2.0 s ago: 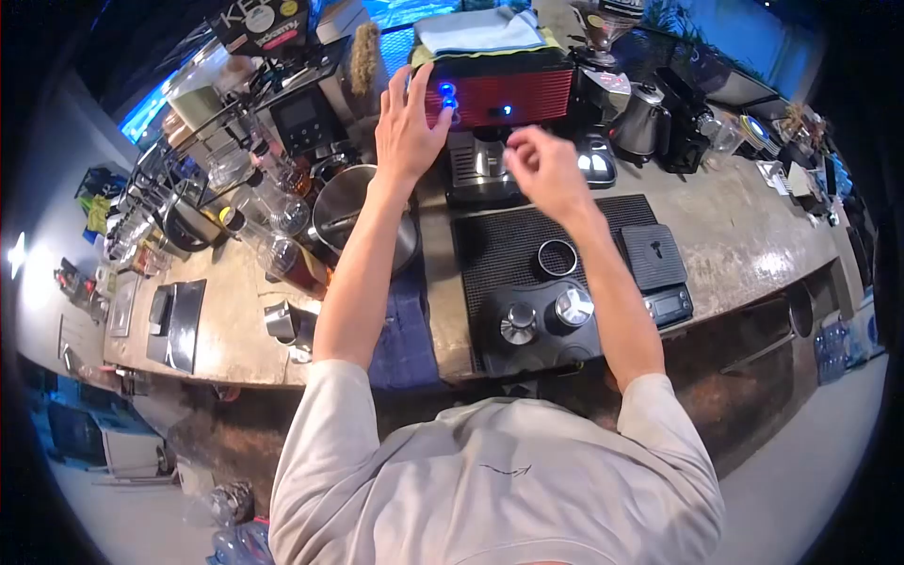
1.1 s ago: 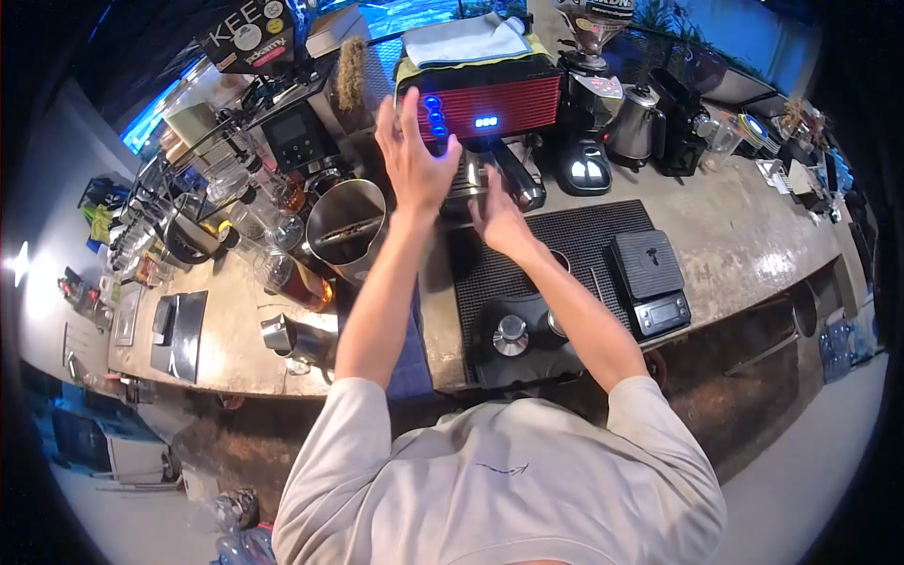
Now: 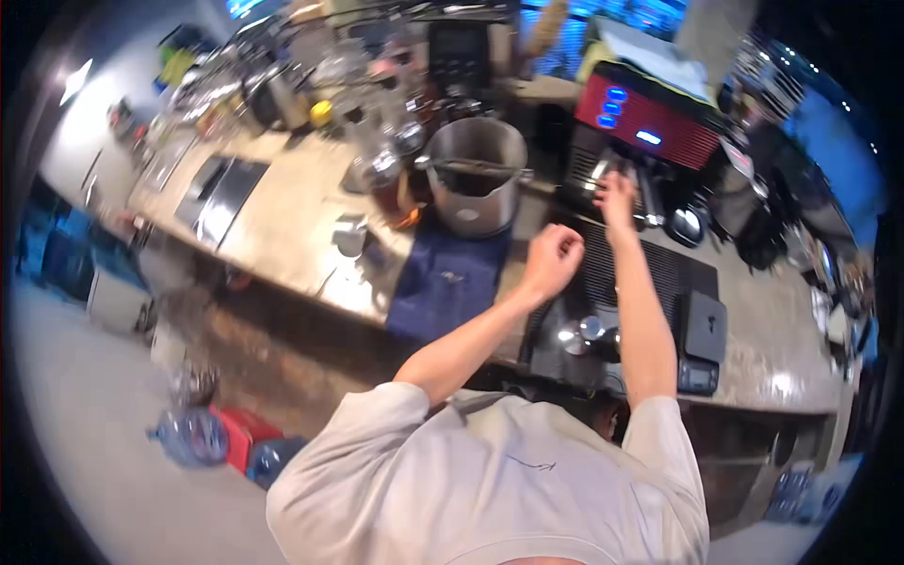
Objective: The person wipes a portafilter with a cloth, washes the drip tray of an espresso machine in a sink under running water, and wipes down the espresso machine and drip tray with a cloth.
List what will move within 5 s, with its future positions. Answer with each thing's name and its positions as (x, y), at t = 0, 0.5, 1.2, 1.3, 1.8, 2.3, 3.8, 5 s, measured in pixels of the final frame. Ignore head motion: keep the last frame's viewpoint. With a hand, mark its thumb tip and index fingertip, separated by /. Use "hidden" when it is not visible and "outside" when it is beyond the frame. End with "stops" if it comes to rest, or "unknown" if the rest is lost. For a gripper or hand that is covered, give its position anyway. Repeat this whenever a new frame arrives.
steel milk pitcher: (350, 234) (350, 234) (316, 221) (312, 194) (359, 137) (358, 131) hidden hidden
steel cup with handle: (607, 172) (601, 174) (597, 173) (595, 173) (589, 175) (589, 176) (607, 169) (609, 169)
left hand: (575, 246)/(575, 243) (338, 284)/(341, 283) (313, 253)/(327, 269) (307, 219)/(319, 236) (355, 151)/(362, 167) (324, 174)/(328, 178) (552, 276)/(546, 279) unknown

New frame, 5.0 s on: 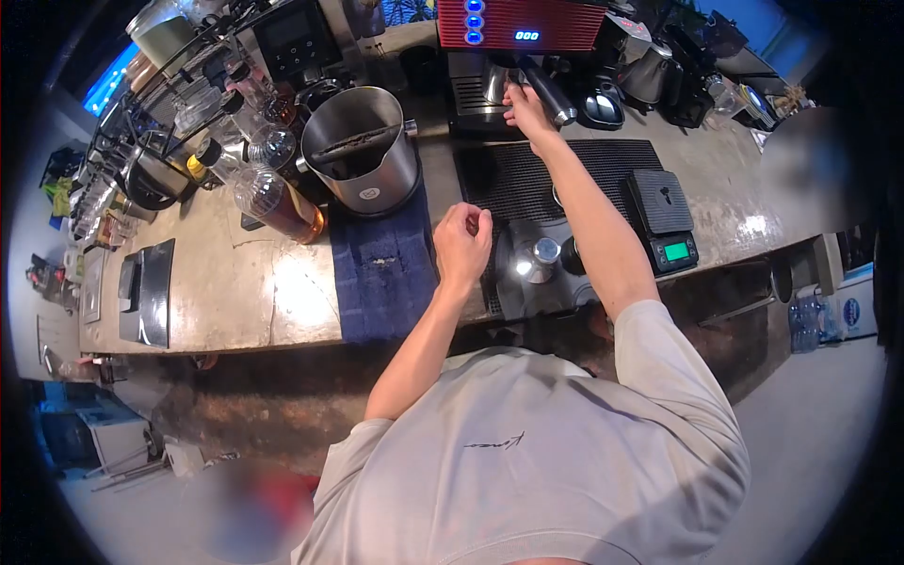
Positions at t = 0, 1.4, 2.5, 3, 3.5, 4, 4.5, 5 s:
portafilter with black handle: (541, 83) (541, 83) (541, 83) (541, 83) (542, 85) (527, 85) (511, 86) (425, 128)
steel cup with handle: (497, 83) (710, 171) (703, 154) stops
right hand: (512, 88)/(504, 96) (725, 200)/(715, 194) (642, 134)/(637, 123) (548, 95)/(546, 84) (528, 72)/(523, 77) (457, 64)/(445, 58) (476, 94)/(464, 95) (430, 184)/(418, 180)

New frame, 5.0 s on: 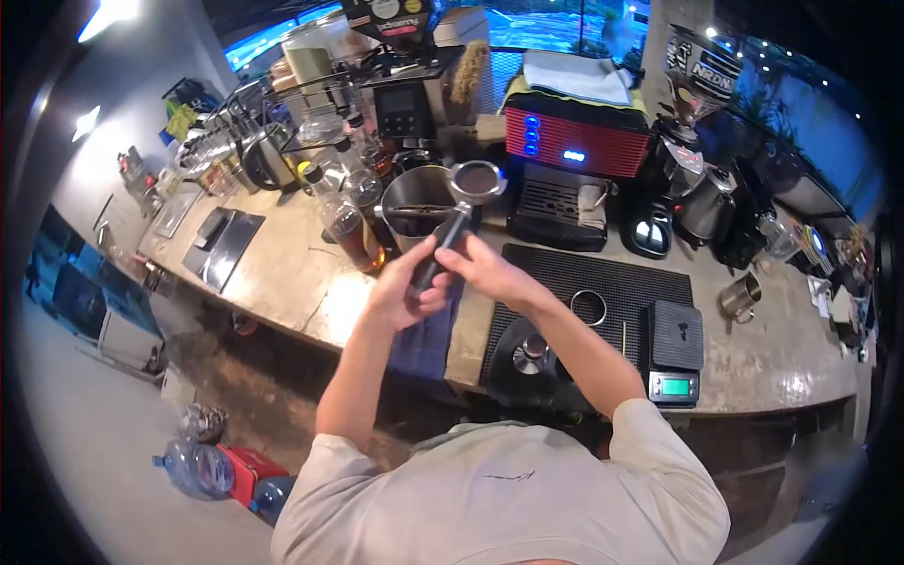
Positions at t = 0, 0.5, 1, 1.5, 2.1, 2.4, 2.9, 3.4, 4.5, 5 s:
portafilter with black handle: (459, 216) (412, 206) (415, 207) (386, 218) (330, 436) (367, 442) (365, 454) (399, 447) (385, 409) (379, 396)
dark blue cloth: (424, 339) (424, 339) (424, 339) (424, 339) (378, 398) (365, 391) (388, 378) (381, 373) (394, 350) (400, 350)
left hand: (433, 246)/(454, 254) (392, 235)/(396, 201) (397, 243)/(391, 206) (390, 263)/(388, 242) (347, 470)/(343, 450) (375, 481)/(370, 464) (380, 486)/(378, 471) (405, 473)/(406, 457) (390, 453)/(383, 432) (360, 413)/(357, 399)
right hand: (448, 258)/(447, 253) (522, 291)/(516, 271) (535, 357)/(524, 339) (445, 419)/(449, 398) (408, 437)/(402, 428) (391, 439)/(385, 421) (420, 387)/(408, 372) (414, 439)/(403, 416) (410, 416)/(407, 373) (399, 379)/(412, 347)

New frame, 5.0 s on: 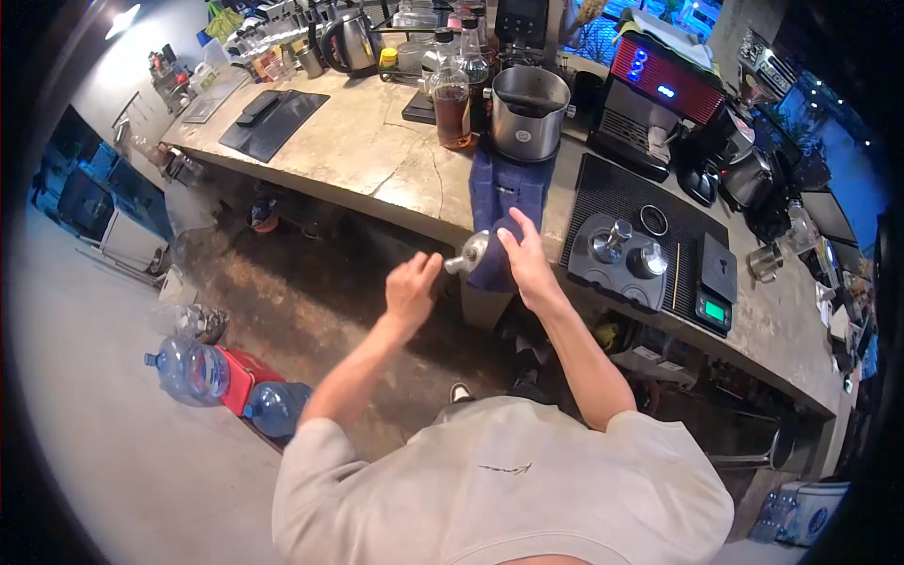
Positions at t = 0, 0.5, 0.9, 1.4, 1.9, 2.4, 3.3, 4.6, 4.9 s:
portafilter with black handle: (459, 261) (480, 240) (436, 196) (450, 295) (394, 305) (423, 282) (442, 266) (458, 274) (445, 275)
dark blue cloth: (507, 205) (516, 194) (507, 211) (506, 194) (500, 222) (482, 221) (472, 207) (482, 205) (480, 207)
left hand: (434, 277)/(438, 259) (483, 202)/(484, 201) (466, 224)/(458, 223) (501, 339)/(493, 325) (409, 318)/(409, 310) (430, 311)/(428, 298) (449, 302)/(449, 292) (446, 306)/(440, 289) (434, 262)/(433, 254)
right hand: (500, 235)/(511, 210) (484, 224)/(477, 213) (518, 258)/(526, 244) (482, 207)/(486, 196) (463, 251)/(491, 261) (459, 278)/(465, 252) (455, 283)/(476, 219) (479, 244)/(475, 230) (471, 262)/(467, 261)

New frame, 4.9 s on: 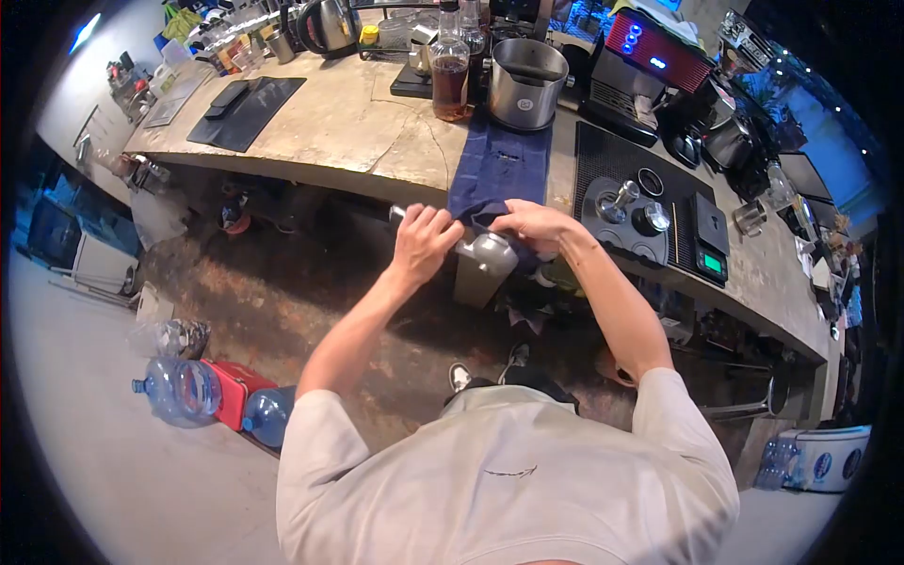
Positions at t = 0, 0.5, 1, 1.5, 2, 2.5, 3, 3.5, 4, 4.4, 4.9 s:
portafilter with black handle: (466, 246) (478, 226) (423, 248) (448, 259) (465, 266) (429, 259) (457, 238) (467, 264) (382, 268) (460, 234) (511, 189)
left hand: (453, 233)/(452, 224) (465, 245)/(464, 233) (442, 269)/(435, 263) (467, 282)/(463, 283) (480, 287)/(477, 287) (455, 292)/(436, 277) (470, 287)/(454, 254) (457, 311)/(449, 285) (397, 308)/(388, 296) (463, 275)/(452, 251) (514, 231)/(501, 217)
right hand: (496, 229)/(492, 228) (514, 232)/(504, 219) (508, 246)/(494, 225) (472, 264)/(468, 239) (495, 254)/(492, 235) (483, 250)/(481, 233) (491, 219)/(489, 208) (490, 228)/(480, 207) (538, 194)/(515, 185) (546, 241)/(545, 238) (642, 199)/(641, 190)

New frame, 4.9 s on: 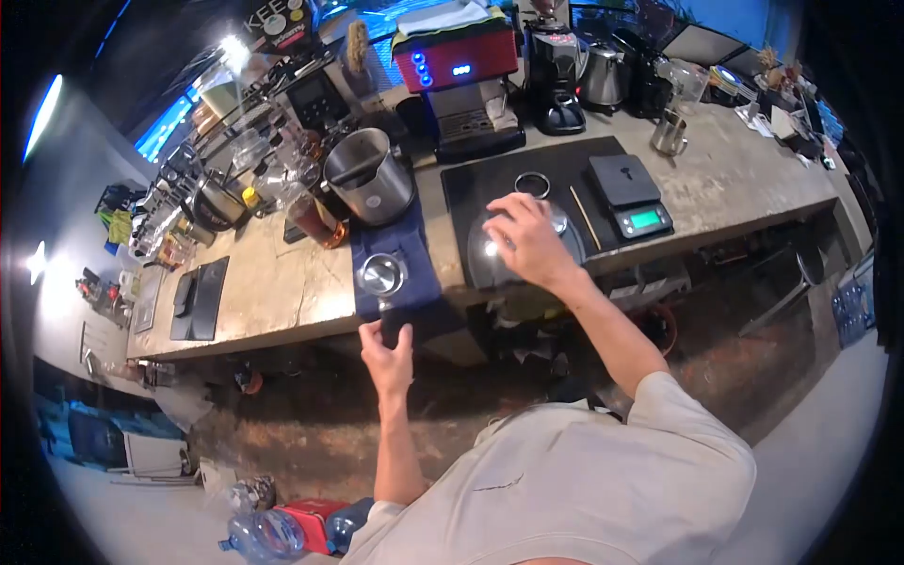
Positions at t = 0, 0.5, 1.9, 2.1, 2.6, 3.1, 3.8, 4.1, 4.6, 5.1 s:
portafilter with black handle: (383, 297) (428, 207) (465, 120) (469, 120) (455, 109) (454, 112) (455, 126) (459, 127) (469, 125) (465, 112)
left hand: (404, 330)/(388, 324) (443, 235)/(430, 231) (462, 130)/(464, 130) (466, 121)/(468, 124) (450, 137)/(449, 120) (453, 135)/(448, 118) (449, 130)/(461, 133) (452, 132)/(463, 134) (466, 130)/(478, 132) (467, 128)/(471, 130)
right hand: (494, 235)/(489, 226) (485, 124)/(474, 105) (655, 162)/(657, 146) (705, 210)/(714, 204) (715, 212)/(730, 238) (716, 211)/(728, 238) unknown

